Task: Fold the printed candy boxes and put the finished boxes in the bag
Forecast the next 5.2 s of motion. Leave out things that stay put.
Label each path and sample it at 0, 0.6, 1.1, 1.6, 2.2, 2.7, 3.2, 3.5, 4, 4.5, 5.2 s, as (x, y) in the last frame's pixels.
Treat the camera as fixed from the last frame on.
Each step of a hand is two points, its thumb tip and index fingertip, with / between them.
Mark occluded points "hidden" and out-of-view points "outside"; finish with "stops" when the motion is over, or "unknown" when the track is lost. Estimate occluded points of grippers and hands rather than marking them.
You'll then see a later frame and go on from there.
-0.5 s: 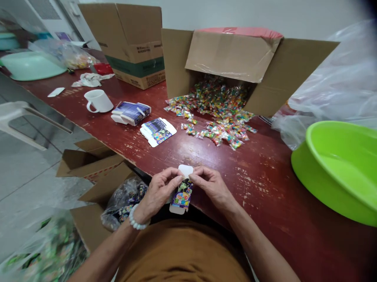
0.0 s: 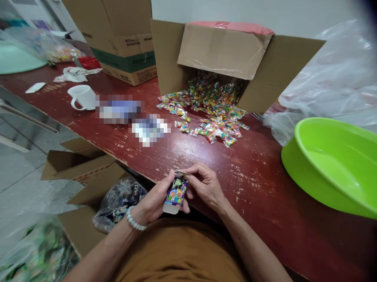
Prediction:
purple printed candy box: (176, 192) (179, 187) (180, 183) (169, 178) (185, 182) (181, 190) (178, 191) (178, 189) (168, 187) hidden hidden
left hand: (176, 169)/(187, 177) (179, 168)/(191, 184) (186, 165)/(187, 161) (171, 174)/(170, 164) (188, 190)/(182, 179) (187, 174)/(192, 173) (181, 168)/(188, 174) (175, 163)/(191, 165) (167, 169)/(175, 164) (108, 173)/(109, 172) (156, 141)/(150, 132)
right hand: (185, 175)/(183, 176) (184, 169)/(185, 171) (186, 168)/(183, 167) (221, 131)/(217, 130) (192, 155)/(195, 156) (191, 166)/(188, 170) (184, 175)/(181, 176) (183, 173)/(182, 176) (178, 184)/(177, 177) (188, 178)/(188, 170) (187, 178)/(184, 175)

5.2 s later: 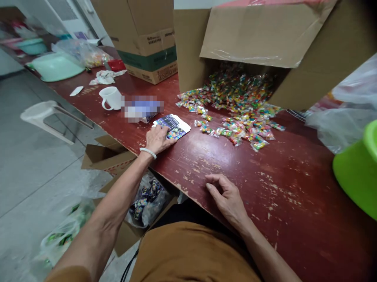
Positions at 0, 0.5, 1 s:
purple printed candy box: (173, 128) (188, 162) (194, 203)
left hand: (175, 140)/(169, 131) (185, 158)/(175, 157) (207, 218)/(210, 214)
right hand: (209, 184)/(205, 180) (213, 172)/(215, 161) (200, 190)/(200, 163)

